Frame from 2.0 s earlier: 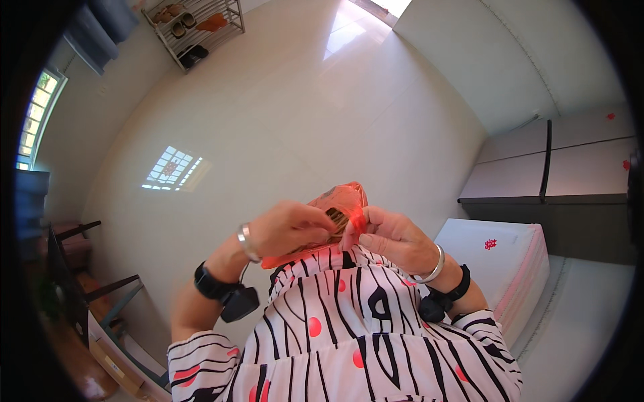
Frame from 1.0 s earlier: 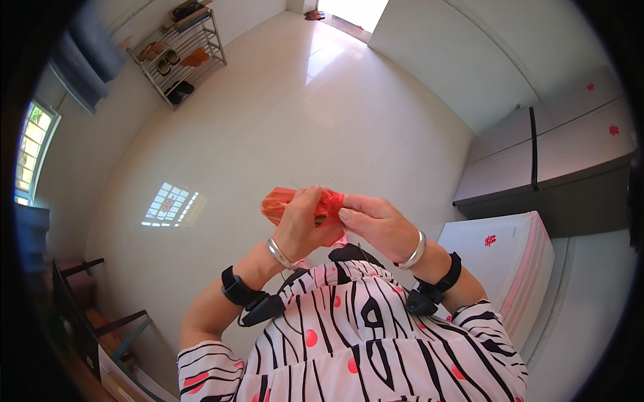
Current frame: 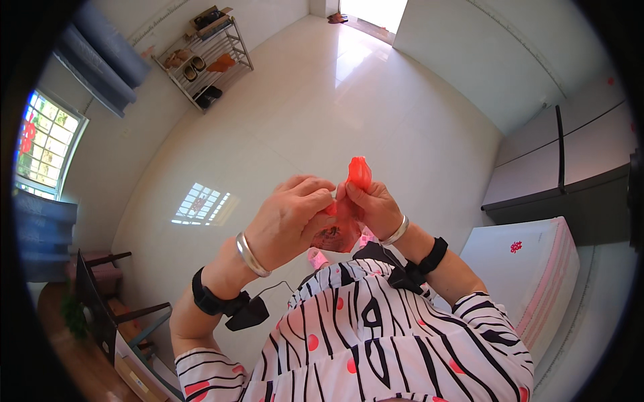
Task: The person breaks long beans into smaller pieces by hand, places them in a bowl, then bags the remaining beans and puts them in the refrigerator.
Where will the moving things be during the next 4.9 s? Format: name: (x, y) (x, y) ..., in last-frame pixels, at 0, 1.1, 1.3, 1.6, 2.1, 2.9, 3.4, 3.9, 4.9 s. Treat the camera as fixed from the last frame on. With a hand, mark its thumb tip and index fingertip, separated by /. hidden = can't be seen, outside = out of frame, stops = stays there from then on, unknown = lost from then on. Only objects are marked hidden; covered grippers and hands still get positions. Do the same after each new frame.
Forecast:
red plastic bag of long beans: (340, 221) (492, 219) (525, 235) (558, 274) (580, 296) (567, 295) (564, 296) (565, 299) (574, 301)
left hand: (329, 217)/(329, 210) (508, 217)/(517, 218) (539, 224)/(546, 229) (571, 258)/(573, 260) (584, 296)/(589, 296) (553, 310)/(552, 317) (545, 305)/(542, 309) (550, 298)/(548, 298) (584, 270)/(584, 282)
right hand: (350, 185)/(339, 199) (490, 210)/(483, 196) (532, 228)/(516, 225) (575, 268)/(565, 265) (591, 304)/(584, 303) (561, 320)/(562, 320) (567, 315)/(566, 315) (564, 312)/(566, 311) (558, 305)/(562, 323)

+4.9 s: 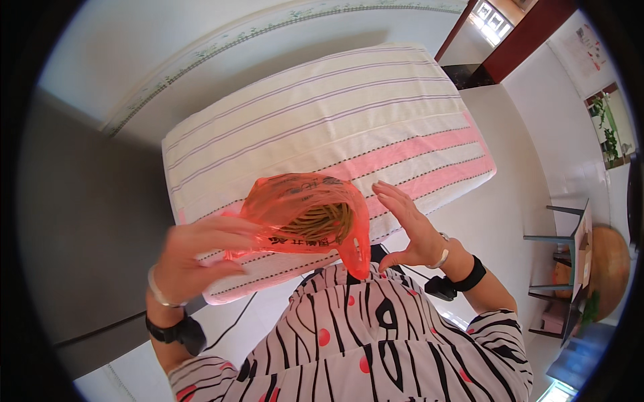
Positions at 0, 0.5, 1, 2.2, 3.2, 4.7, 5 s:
red plastic bag of long beans: (305, 213) (290, 211) (297, 210) (295, 204) (286, 199) (294, 192) (300, 198)
left hand: (241, 281)/(249, 247) (276, 235)/(268, 207) (288, 201)/(283, 198) (280, 209)/(279, 206) (281, 223)/(290, 217) (261, 173)/(254, 175) (272, 189)/(263, 193)
right hand: (377, 271)/(373, 196) (324, 231)/(315, 225) (305, 190)/(300, 182) (296, 182)/(299, 197) (294, 174)/(295, 194) (323, 204)/(336, 209) (343, 215)/(354, 217)

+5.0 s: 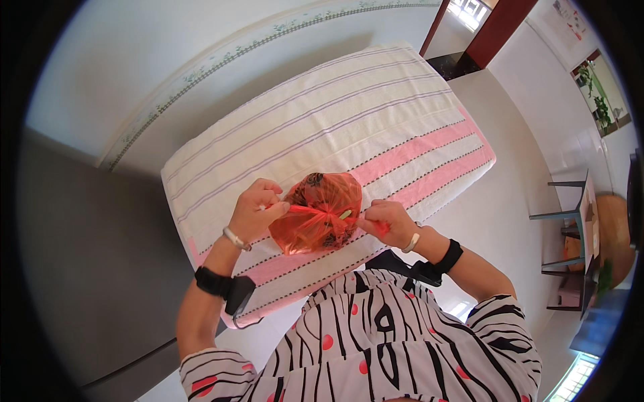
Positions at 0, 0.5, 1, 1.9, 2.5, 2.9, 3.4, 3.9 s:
red plastic bag of long beans: (317, 213) (330, 218) (334, 214) (328, 211) (326, 212) (321, 213) (318, 213) (323, 224)
left hand: (288, 207)/(279, 211) (329, 205)/(325, 202) (333, 217)/(334, 213) (321, 205)/(317, 200) (318, 201)/(315, 204) (315, 197)/(314, 200) (276, 190)/(286, 194) (299, 178)/(311, 168)
right hand: (360, 225)/(370, 226) (360, 188)/(351, 205) (349, 180)/(346, 202) (343, 187)/(341, 205) (355, 207)/(356, 193) (338, 207)/(332, 204) (320, 206)/(318, 199) (320, 206)/(318, 203)

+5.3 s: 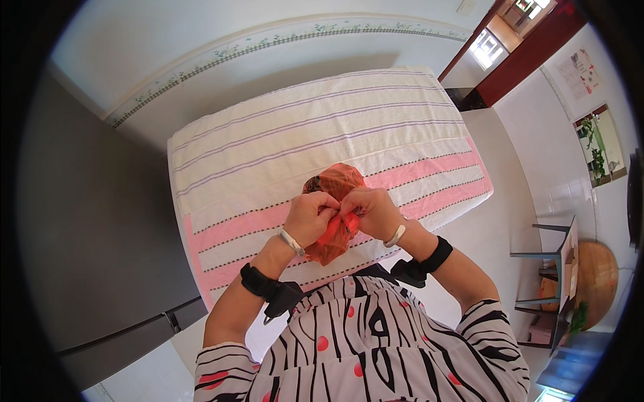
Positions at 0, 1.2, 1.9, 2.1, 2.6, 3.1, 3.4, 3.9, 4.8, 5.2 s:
red plastic bag of long beans: (334, 213) (327, 211) (330, 208) (323, 212) (330, 271) (282, 394) outside outside outside outside
silver upper-right refrigerator door: hidden hidden hidden hidden hidden (117, 384) (117, 384) (117, 384) (542, 224) hidden
left hand: (332, 209)/(336, 205) (326, 203)/(330, 202) (310, 190)/(303, 185) (298, 212)/(285, 207) (320, 290)/(301, 278) outside/(266, 397) outside outside outside outside
right hand: (348, 219)/(346, 213) (345, 207)/(342, 200) (367, 207)/(369, 191) (363, 195)/(360, 194) (347, 249)/(325, 232) (279, 383)/(263, 373) (250, 386)/(243, 381) (209, 285)/(207, 282) (336, 253)/(310, 260) (319, 320)/(301, 322)

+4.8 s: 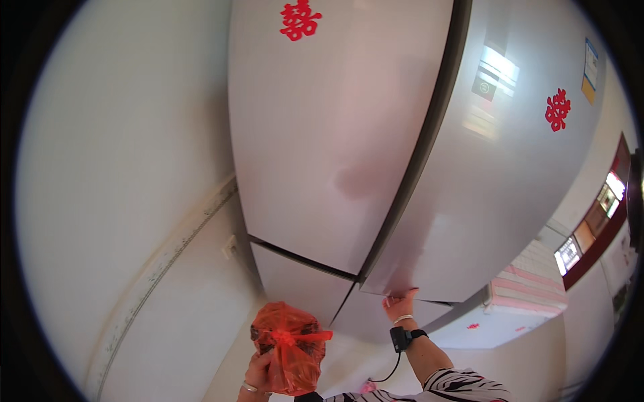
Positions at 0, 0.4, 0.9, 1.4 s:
red plastic bag of long beans: (289, 347) (254, 295) (281, 259) (300, 169)
silver upper-right refrigerator door: (493, 161) (361, 140) (410, 153) (439, 151)
left hand: (273, 350)/(280, 339) (236, 297)/(251, 293) (260, 261)/(276, 257) (278, 165)/(288, 162)
right hand: (420, 288)/(400, 288) (379, 318)/(364, 321) (436, 369)/(432, 363) (490, 357)/(487, 350)

